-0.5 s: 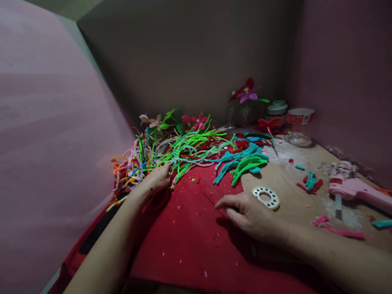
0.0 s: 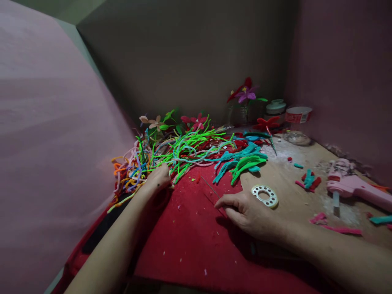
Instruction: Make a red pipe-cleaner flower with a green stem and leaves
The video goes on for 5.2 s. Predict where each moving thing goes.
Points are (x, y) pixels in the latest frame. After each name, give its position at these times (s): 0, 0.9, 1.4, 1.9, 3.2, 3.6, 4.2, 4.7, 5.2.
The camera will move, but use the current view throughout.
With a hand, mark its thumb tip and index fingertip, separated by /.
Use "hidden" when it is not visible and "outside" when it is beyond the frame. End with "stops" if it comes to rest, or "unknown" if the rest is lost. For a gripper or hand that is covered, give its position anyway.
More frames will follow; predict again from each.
thin green stem wire: (213, 191) (219, 185) (219, 187) (219, 199) (222, 210) (228, 219) (229, 222) stops
yellow-tipped stamen bundle: hidden (199, 158) (195, 160) (207, 160) (217, 167) (228, 175) (229, 175) (229, 173) (227, 180)
left hand: (170, 182)/(168, 173) (201, 160)/(201, 159) (197, 159)/(198, 162) (214, 168)/(214, 172) (221, 177)/(223, 183) (230, 185)/(227, 191) (229, 180)/(228, 190) (229, 180)/(230, 192) (226, 183)/(231, 193)
right hand: (229, 210)/(215, 212) (226, 195)/(222, 197) (226, 197)/(221, 199) (217, 197)/(217, 199) (219, 192)/(217, 200) (228, 179)/(231, 180) (232, 179)/(232, 182) (232, 176)/(232, 180) (229, 174)/(233, 182)

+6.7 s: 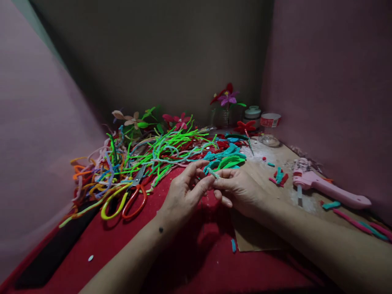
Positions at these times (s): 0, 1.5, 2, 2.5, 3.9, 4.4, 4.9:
yellow-tipped stamen bundle: (215, 175) (208, 181) (213, 175) (212, 174) (211, 178) (205, 190) (204, 190)
scissors with orange and yellow handles: (134, 185) (128, 199) (182, 207) (192, 208) (186, 211) (180, 179) (191, 179)
left hand: (212, 178)/(211, 165) (136, 209)/(129, 199) (164, 227)/(178, 200) (175, 225)/(188, 200) (167, 226)/(175, 226) (196, 194)/(188, 183) (208, 196)/(198, 182)
right hand: (210, 181)/(213, 185) (212, 180)/(213, 177) (215, 176)/(218, 175) (217, 177)/(221, 174) (214, 182)/(220, 179) (212, 191)/(215, 187) (207, 191)/(209, 193)

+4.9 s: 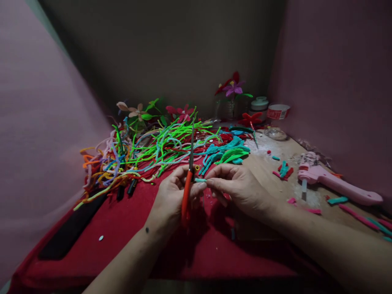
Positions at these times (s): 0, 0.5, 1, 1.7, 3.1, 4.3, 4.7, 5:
yellow-tipped stamen bundle: (205, 180) (207, 182) (208, 180) (209, 180) (210, 177) (221, 162) stops
scissors with orange and yellow handles: (191, 169) (186, 169) (186, 169) (186, 170) (192, 173) (192, 193) (188, 194) (186, 195)
left hand: (208, 187)/(199, 173) (202, 185)/(193, 172) (201, 181)/(194, 172) (201, 183)/(195, 175) (203, 182)/(204, 190) (181, 203)/(192, 195) (176, 203)/(184, 197) (171, 208)/(182, 196)
right hand: (207, 181)/(209, 183) (208, 180)/(207, 183) (208, 181)/(208, 180) (208, 183)/(206, 177) (208, 176)/(211, 180) (221, 166)/(221, 167) stops

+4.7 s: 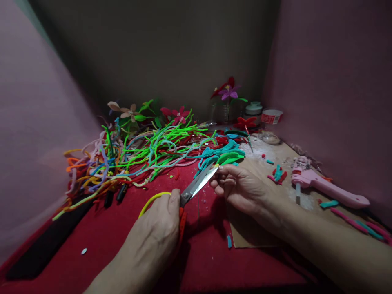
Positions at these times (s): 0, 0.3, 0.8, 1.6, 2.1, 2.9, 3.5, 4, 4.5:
thin green stem wire: (199, 204) (199, 204) (199, 204) hidden hidden hidden (188, 187) (194, 188) (198, 192)
yellow-tipped stamen bundle: (216, 167) (215, 168) (211, 180) (210, 185) (206, 181) (181, 167) (182, 168) (181, 166) (182, 165)
scissors with orange and yellow handles: (183, 199) (180, 201) (129, 175) (141, 174) stops
left hand: (170, 210)/(179, 203) (165, 215)/(177, 202) (137, 177)/(129, 179) (212, 187)/(207, 194) (207, 185)/(205, 191) (186, 173)/(182, 169) (187, 172)/(183, 172) (186, 171)/(184, 172) (189, 169)/(188, 168)
right hand: (218, 171)/(220, 171) (218, 172)/(218, 172) (214, 174)/(214, 176) (211, 173)/(217, 182) (209, 178)/(207, 179) (197, 192)/(200, 193) (197, 192)/(197, 190) (202, 189)/(201, 194) (201, 192)/(202, 197)

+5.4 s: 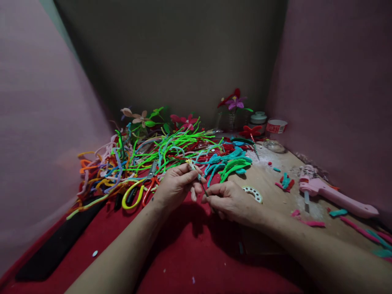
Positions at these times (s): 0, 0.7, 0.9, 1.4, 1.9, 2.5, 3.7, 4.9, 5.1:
thin green stem wire: (211, 202) (214, 202) (215, 202) (220, 197) (220, 196) (219, 197) (221, 195) (221, 195) (225, 190)
right hand: (211, 202)/(215, 211) (205, 192)/(206, 201) (205, 193)/(208, 201) (208, 189)/(213, 198) (210, 188)/(208, 198) (210, 189)/(207, 200) (210, 190)/(207, 197) (211, 189)/(206, 200) (215, 189)/(208, 193)

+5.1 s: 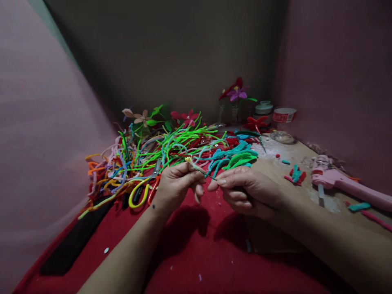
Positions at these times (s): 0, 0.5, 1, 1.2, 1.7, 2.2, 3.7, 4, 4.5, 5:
thin green stem wire: (228, 187) (222, 189) (222, 191) (221, 189) (224, 186) (224, 189) (242, 159) (242, 162) (246, 161) (247, 173)
left hand: (204, 174)/(204, 177) (206, 177)/(205, 183) (207, 176)/(206, 183) (208, 177)/(207, 184) (204, 174)/(209, 182) (200, 171)/(208, 180) (195, 164)/(200, 168) (193, 162)/(202, 163) (202, 169)/(199, 173) (202, 170)/(198, 177)
right hand: (217, 186)/(211, 191) (225, 193)/(226, 201) (220, 189)/(223, 203) (220, 190)/(221, 201) (215, 186)/(217, 197) (217, 189)/(213, 201) (236, 159)/(232, 161) (236, 162)/(231, 165) (240, 159)/(234, 166) (236, 175)/(230, 177)

